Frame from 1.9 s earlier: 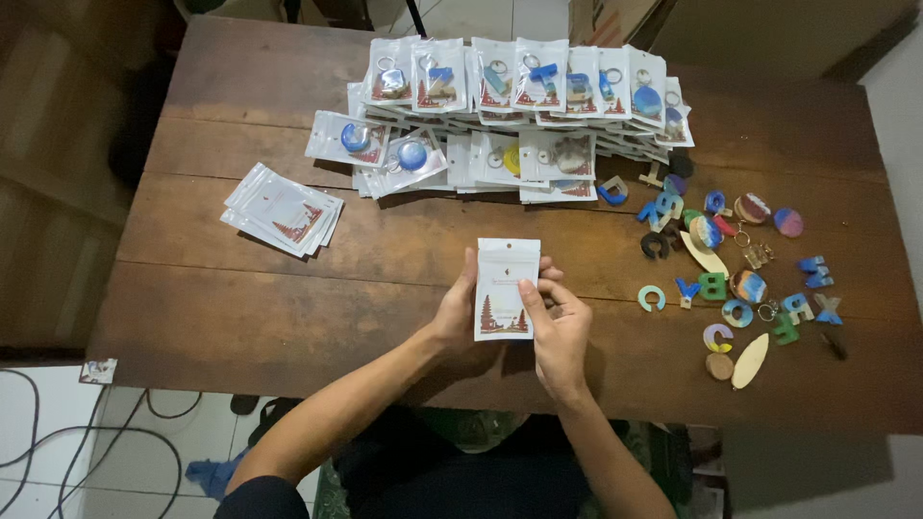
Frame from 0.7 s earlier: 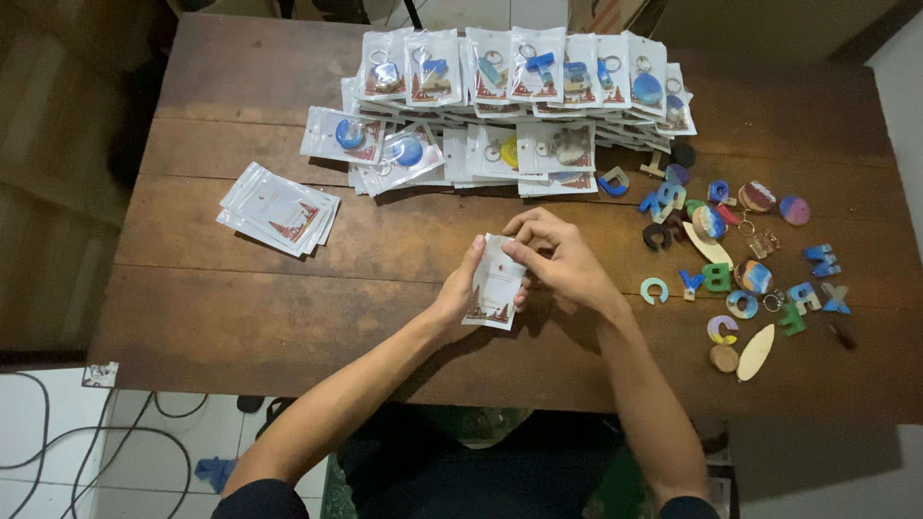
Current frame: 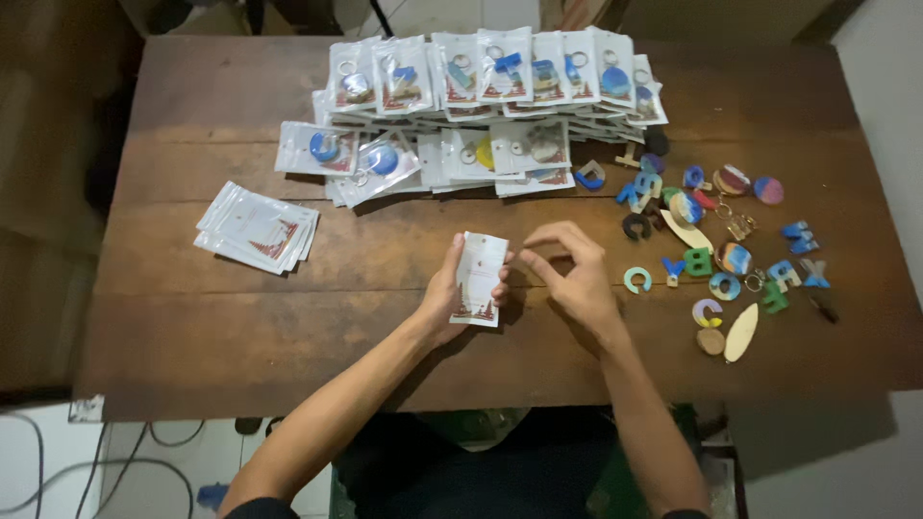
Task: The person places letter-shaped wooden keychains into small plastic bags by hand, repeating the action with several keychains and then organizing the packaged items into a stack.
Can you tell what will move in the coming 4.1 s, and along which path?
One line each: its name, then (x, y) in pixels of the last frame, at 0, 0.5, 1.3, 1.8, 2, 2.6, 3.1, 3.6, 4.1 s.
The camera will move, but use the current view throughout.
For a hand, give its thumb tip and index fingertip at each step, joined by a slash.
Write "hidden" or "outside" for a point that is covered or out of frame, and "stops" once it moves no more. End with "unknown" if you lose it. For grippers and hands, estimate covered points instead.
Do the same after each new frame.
white printed plastic bag: (479, 280) (481, 277) (481, 278) (480, 273) (475, 272) (470, 270) (469, 271) (470, 271) (474, 253)
mint green letter C keychain: (637, 280) (642, 278) (608, 270) (523, 218) (479, 218) (469, 274) (471, 279) (466, 286) (472, 269)
left hand: (457, 232)/(512, 256) (463, 228)/(516, 255) (460, 227)/(516, 256) (464, 229)/(515, 253) (454, 227)/(508, 250) (449, 226)/(498, 232) (450, 227)/(495, 228) (439, 228)/(493, 239) (455, 229)/(489, 244)
right hand: (519, 254)/(523, 244) (630, 294)/(648, 277) (617, 286)/(612, 267) (531, 217)/(541, 194) (486, 216)/(491, 204) (470, 237)/(472, 239) (469, 230)/(477, 258) (459, 270)/(464, 276) (467, 232)/(479, 194)

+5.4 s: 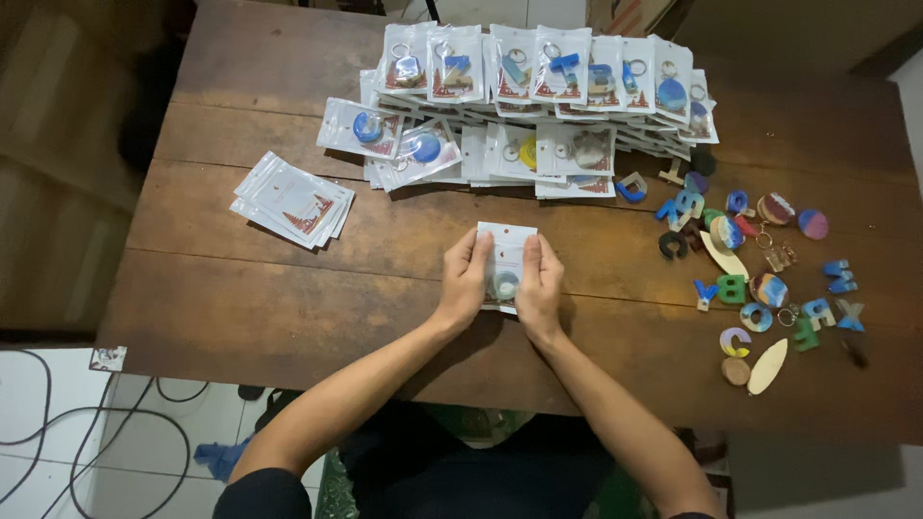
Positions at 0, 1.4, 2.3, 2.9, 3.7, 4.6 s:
white printed plastic bag: (505, 267) (388, 133) stops
mint green letter C keychain: (505, 284) (399, 131) stops
white printed plastic bag: (291, 198) (291, 198) (255, 209) (248, 211) (499, 252) (497, 265)
left hand: (488, 233)/(505, 247) (374, 148)/(360, 156) (276, 210)/(229, 174) (249, 183)/(223, 158) (493, 211)/(512, 218) (466, 214)/(535, 251)
right hand: (530, 238)/(508, 257) (562, 228)/(529, 242) (553, 227)/(522, 246) (549, 227)/(519, 244) (518, 244)/(510, 257) (549, 229)/(553, 214)

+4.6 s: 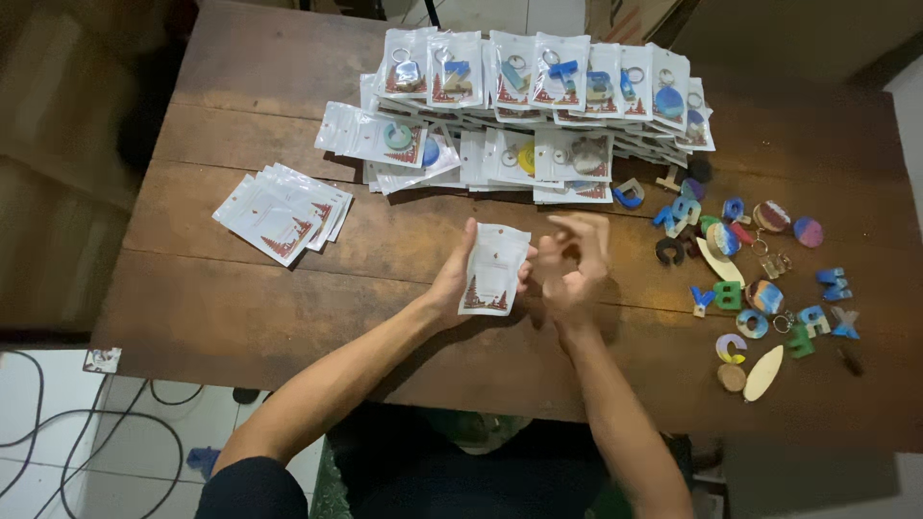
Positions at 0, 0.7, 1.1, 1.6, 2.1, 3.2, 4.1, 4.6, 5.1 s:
black letter C keychain: (669, 251) (669, 251) (669, 251) (680, 250) (679, 252) (546, 215) (506, 255) (499, 273) (497, 282)
left hand: (463, 218)/(532, 256) (491, 227)/(528, 272) (495, 229)/(531, 273) (490, 219)/(539, 265) stops
right hand: (546, 235)/(550, 220) (516, 244)/(520, 267) (516, 244)/(519, 241) (654, 253)/(682, 240) (655, 247)/(681, 237) (559, 221)/(558, 193) (515, 245)/(513, 237) (509, 233)/(508, 249) (503, 244)/(505, 267)

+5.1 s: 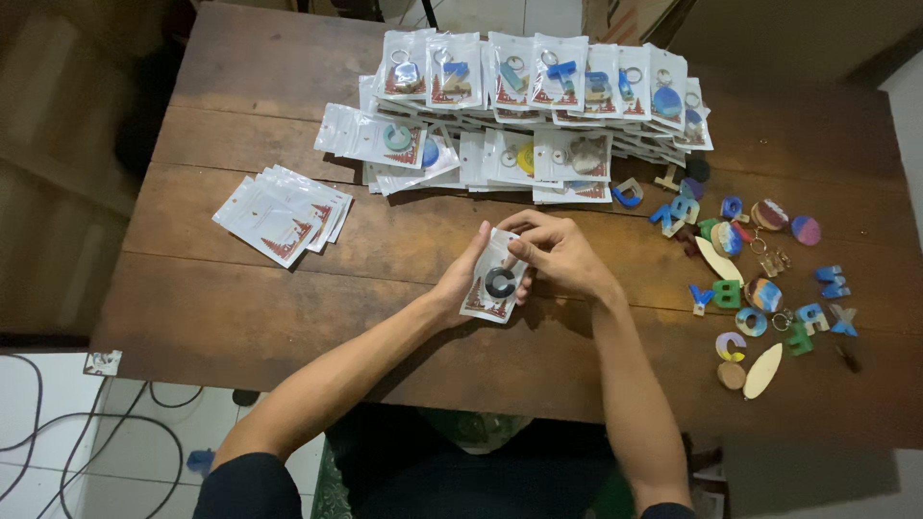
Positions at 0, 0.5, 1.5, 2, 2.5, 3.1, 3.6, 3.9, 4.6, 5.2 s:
white printed plastic bag: (495, 275) (494, 279) (492, 263) (492, 264) (495, 265) (493, 267) (482, 242) (422, 158) (413, 141) (413, 141)
black letter C keychain: (499, 283) (495, 291) (493, 276) (491, 278) (492, 279) (494, 279) (488, 255) (436, 159) (426, 140) (426, 140)
white printed plastic bag: (263, 222) (263, 222) (263, 222) (263, 222) (263, 222) (263, 222) (263, 222) (263, 222) (263, 222) (234, 215)
left hand: (486, 224)/(530, 243) (484, 230)/(523, 241) (488, 217)/(498, 256) (496, 230)/(496, 242) (496, 228)/(496, 239) (480, 221)/(492, 247) (460, 209)/(469, 227) (389, 162)/(399, 174) (343, 165)/(305, 139) (230, 192)/(201, 179)
right hand: (504, 244)/(506, 267) (494, 268)/(507, 281) (495, 231)/(515, 214) (496, 233)/(499, 240) (500, 230)/(500, 240) (526, 222)/(513, 256) (562, 210)/(527, 227) (569, 206)/(537, 225) (556, 208)/(531, 226) (557, 209)/(531, 230)

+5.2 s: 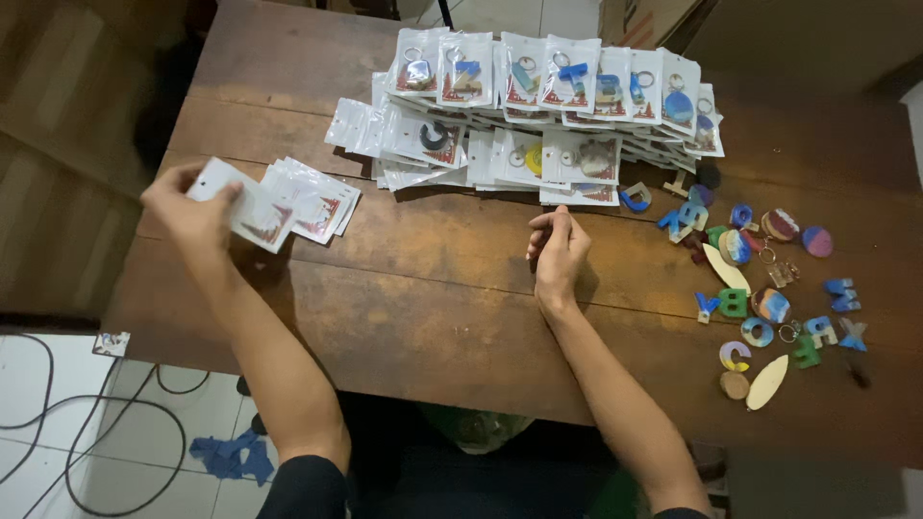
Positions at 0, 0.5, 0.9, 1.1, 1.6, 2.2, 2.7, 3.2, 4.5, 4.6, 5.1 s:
white printed plastic bag: (242, 205) (396, 229) (456, 252) (464, 249) (478, 261) (498, 274) (498, 274) (498, 277) stops
blue and wood letter D keychain: (636, 196) (636, 196) (636, 196) (636, 196) (636, 196) (636, 200) (643, 199) (567, 212) (524, 250) (523, 249) (515, 254)
left hand: (239, 182)/(212, 169) (428, 217)/(409, 190) (439, 203)/(501, 218) (431, 201)/(510, 219) (455, 212)/(523, 242) (475, 225)/(530, 266) (480, 224)/(535, 267) (484, 230)/(536, 273) (493, 236)/(546, 275) (488, 235)/(543, 275) (487, 231)/(543, 272)
right hand: (561, 210)/(533, 230) (503, 219)/(489, 236) (469, 244)/(471, 263) (466, 250)/(472, 268) (595, 208)/(555, 233) (622, 210)/(642, 181) (623, 211)/(651, 176) (569, 216)/(573, 187) (532, 244)/(536, 234) (533, 243)/(536, 235) (528, 245)/(529, 235)

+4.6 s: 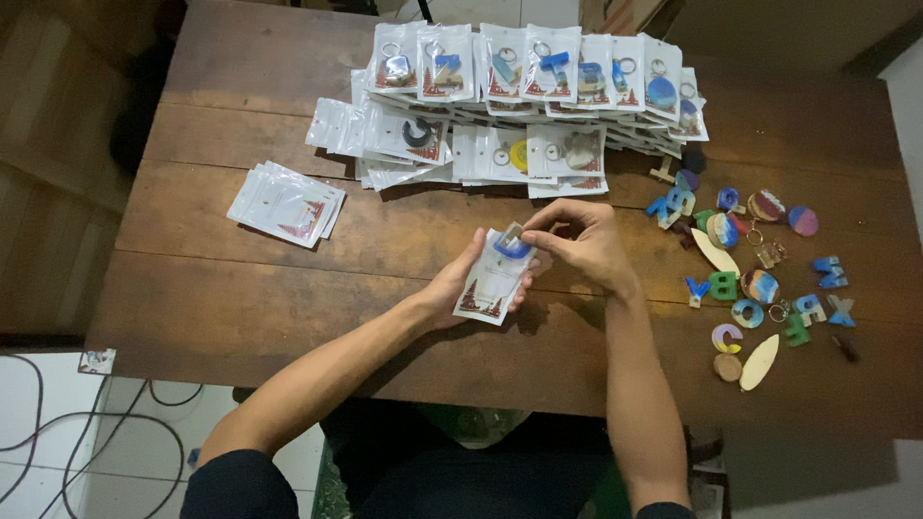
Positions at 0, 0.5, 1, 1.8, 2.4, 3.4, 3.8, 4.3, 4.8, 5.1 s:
white printed plastic bag: (493, 278) (490, 278) (487, 278) (483, 268) (485, 271) (487, 257) stops
blue and wood letter D keychain: (513, 242) (505, 248) (505, 250) (494, 255) (492, 272) (489, 266) (484, 263) (484, 266) stops
left hand: (477, 229)/(535, 267) (477, 225)/(535, 264) (473, 227)/(533, 251) (466, 217)/(522, 248) (468, 229)/(514, 237) (489, 220)/(492, 263) (483, 222)/(485, 230) (477, 222)/(482, 241) (468, 213)/(475, 252) (470, 214)/(478, 242)
right hand: (523, 235)/(525, 228) (518, 238)/(518, 228) (516, 237)/(516, 228) (499, 252)/(507, 239) (493, 258)/(506, 259) (486, 231)/(493, 204) (483, 225)/(489, 229) (497, 223)/(489, 241) (511, 216)/(493, 249) (517, 209)/(505, 244)

